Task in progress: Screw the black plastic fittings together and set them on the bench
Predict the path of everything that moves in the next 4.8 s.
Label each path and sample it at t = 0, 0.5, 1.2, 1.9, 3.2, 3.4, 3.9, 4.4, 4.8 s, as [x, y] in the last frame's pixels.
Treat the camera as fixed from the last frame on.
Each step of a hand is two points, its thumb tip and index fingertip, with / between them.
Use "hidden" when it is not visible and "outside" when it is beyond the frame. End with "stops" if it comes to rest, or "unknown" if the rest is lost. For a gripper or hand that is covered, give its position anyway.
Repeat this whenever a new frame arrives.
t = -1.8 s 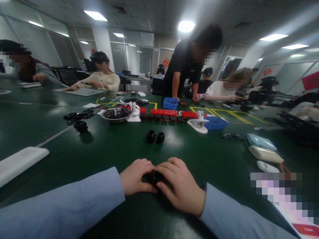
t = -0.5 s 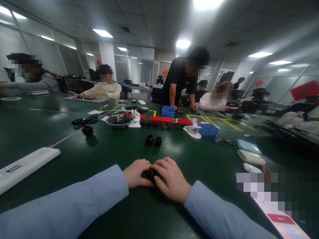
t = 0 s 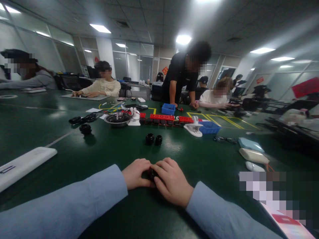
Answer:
right hand: [156, 178]/[150, 169] [146, 191]/[146, 176] [157, 189]/[160, 193] [162, 167]/[159, 159] [157, 177]/[153, 168] stops

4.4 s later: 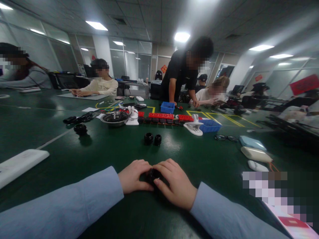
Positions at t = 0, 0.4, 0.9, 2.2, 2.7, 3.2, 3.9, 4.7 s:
black plastic threaded fitting: [154, 176] [154, 176] [153, 177] [145, 178] [152, 175] stops
right hand: [156, 180]/[151, 170] [156, 180]/[151, 170] [156, 180]/[151, 171] [146, 206]/[145, 179] [151, 217]/[144, 195] [160, 176]/[163, 184] [164, 171]/[159, 162] [156, 179]/[151, 171]

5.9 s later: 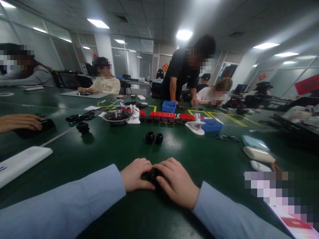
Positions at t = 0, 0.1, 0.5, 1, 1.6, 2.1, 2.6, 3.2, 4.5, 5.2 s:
black plastic threaded fitting: [154, 175] [154, 175] [154, 175] [153, 177] [148, 178] [147, 177] [154, 174] stops
right hand: [158, 177]/[153, 169] [158, 177]/[152, 169] [158, 177]/[152, 169] [151, 187]/[150, 172] [149, 195]/[147, 176] [148, 201]/[148, 183] [148, 207]/[151, 197] [164, 162]/[162, 161] [158, 177]/[153, 168] [158, 176]/[153, 169]

